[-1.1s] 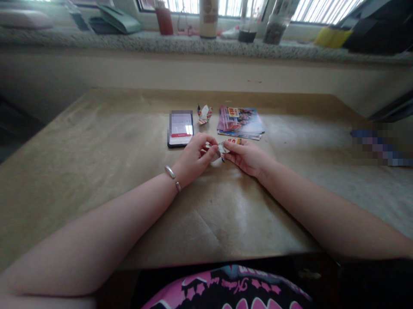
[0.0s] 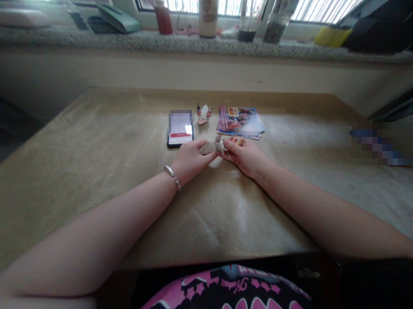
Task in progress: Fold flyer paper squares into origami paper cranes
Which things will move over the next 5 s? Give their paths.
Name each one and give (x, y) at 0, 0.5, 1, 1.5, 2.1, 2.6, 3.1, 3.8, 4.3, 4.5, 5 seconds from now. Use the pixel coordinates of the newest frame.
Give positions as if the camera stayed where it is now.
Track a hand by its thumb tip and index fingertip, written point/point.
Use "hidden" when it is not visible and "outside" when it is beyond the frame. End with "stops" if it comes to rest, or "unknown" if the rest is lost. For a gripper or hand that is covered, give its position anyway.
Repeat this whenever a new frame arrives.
newly folded paper crane: (222, 147) (219, 146) (223, 149) (221, 144) (215, 146) (213, 145) (210, 140) (200, 111) (198, 108) (198, 108) (202, 108)
finished paper crane: (204, 114) (204, 114) (204, 114) (204, 114) (204, 114) (204, 114) (204, 114) (204, 114) (192, 103) stops
left hand: (218, 153)/(210, 157) (221, 155)/(215, 137) (216, 148)/(214, 146) (214, 147)/(212, 146) (213, 147)/(210, 149) (215, 154)/(212, 144) (206, 148)/(206, 141) (199, 148)/(203, 146) (201, 149)/(206, 148) stops
right hand: (221, 140)/(221, 140) (220, 140)/(220, 140) (224, 134)/(223, 144) (230, 128)/(228, 136) (222, 147)/(222, 147) (220, 147)/(221, 147) (220, 142)/(223, 143) (214, 116)/(214, 118) (209, 111)/(211, 115) (207, 111)/(211, 116) (223, 124)/(224, 117)

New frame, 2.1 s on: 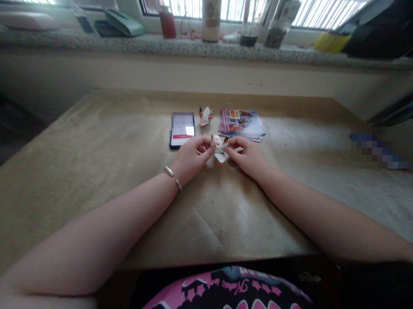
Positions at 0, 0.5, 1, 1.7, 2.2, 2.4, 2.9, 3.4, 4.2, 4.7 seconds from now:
newly folded paper crane: (219, 149) (217, 148) (216, 143) (204, 115) (202, 112) (202, 112) (206, 113) stops
finished paper crane: (206, 117) (206, 117) (206, 117) (206, 117) (196, 106) stops
flyer paper square: (241, 123) (241, 123) (241, 123) (241, 123) (241, 123) (241, 123) (241, 123) (241, 123) (241, 116) (233, 125)
left hand: (216, 149)/(212, 150) (217, 156)/(215, 146) (209, 150)/(209, 143) (202, 150)/(206, 148) (204, 150)/(209, 150) (204, 150)/(209, 150) (204, 150)/(210, 150) (205, 151)/(212, 151) stops
right hand: (225, 149)/(225, 149) (223, 149)/(223, 149) (223, 144)/(225, 145) (216, 118)/(216, 121) (211, 114)/(213, 117) (209, 113)/(214, 118) (225, 127)/(226, 120) (231, 132)/(229, 126) (232, 129)/(234, 132) (228, 143)/(229, 147)

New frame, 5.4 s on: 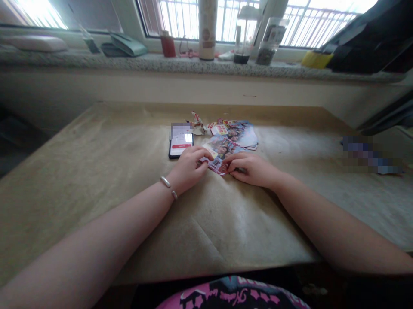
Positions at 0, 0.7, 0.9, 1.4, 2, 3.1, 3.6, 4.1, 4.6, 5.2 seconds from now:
flyer paper square: (223, 155) (224, 168) (225, 170) (230, 179) (238, 187) (230, 187) (226, 186) stops
left hand: (206, 162)/(212, 162) (210, 170)/(215, 160) (213, 172)/(217, 162) (216, 177)/(222, 175) (215, 183)/(229, 184) (209, 178)/(220, 179) (210, 181)/(217, 180) (206, 176)/(214, 175) (210, 176)/(217, 176) (210, 175)/(217, 176)
right hand: (233, 173)/(229, 176) (238, 185)/(235, 188) (242, 184)/(241, 186) (244, 171)/(240, 172) (238, 174)/(236, 175) (225, 169)/(226, 170) (223, 167)/(224, 169) stops

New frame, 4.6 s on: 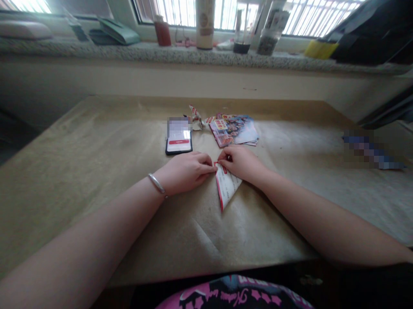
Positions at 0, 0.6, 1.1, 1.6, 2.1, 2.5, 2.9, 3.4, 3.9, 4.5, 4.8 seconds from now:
left hand: (209, 173)/(216, 172) (209, 172)/(216, 172) (211, 171)/(217, 172) (213, 174)/(216, 174) (222, 184)/(213, 178) (223, 188)/(214, 176) (226, 193)/(214, 176) stops
right hand: (221, 161)/(222, 164) (221, 162)/(221, 164) (221, 162)/(222, 164) (228, 166)/(224, 170) (230, 174)/(225, 176) (230, 181)/(231, 173) (234, 185)/(236, 175) (233, 190)/(239, 175) (239, 182)/(245, 170) (240, 185)/(244, 171) (242, 180)/(247, 169)

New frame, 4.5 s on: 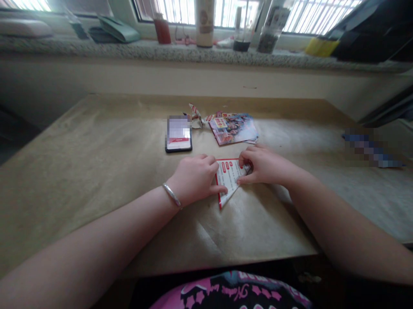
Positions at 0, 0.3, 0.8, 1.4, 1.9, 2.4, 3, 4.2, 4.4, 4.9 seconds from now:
flyer paper square: (229, 176) (230, 177) (230, 176) (230, 177) (230, 176) (230, 176) (229, 176) (222, 156) stops
left hand: (225, 190)/(214, 172) (226, 191)/(214, 172) (225, 191)/(213, 173) (226, 191)/(213, 173) (226, 192)/(213, 173) (225, 192)/(213, 173) (224, 187)/(213, 171) (218, 172)/(223, 171) stops
right hand: (239, 181)/(243, 168) (241, 176)/(246, 165) (249, 165)/(254, 161) (253, 161)/(257, 159) (257, 158)/(260, 158) (259, 157)/(258, 157) (241, 180)/(239, 178) (229, 167)/(225, 168) (228, 167)/(225, 168) (231, 167)/(226, 171)

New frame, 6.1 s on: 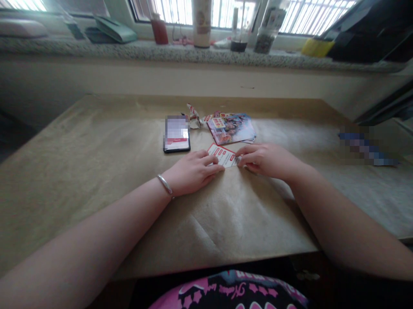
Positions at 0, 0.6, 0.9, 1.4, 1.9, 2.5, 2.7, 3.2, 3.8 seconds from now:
left hand: (216, 175)/(224, 171) (215, 175)/(223, 170) (215, 175)/(222, 171) (215, 175)/(223, 170) (215, 175)/(224, 170) (217, 173)/(224, 169) (214, 174)/(221, 170) (208, 175)/(218, 173) (199, 176)/(211, 176)
right hand: (247, 164)/(240, 168) (255, 161)/(247, 166) (258, 160)/(250, 166) (262, 160)/(255, 165) (247, 159)/(238, 159) (232, 166)/(227, 169) stops

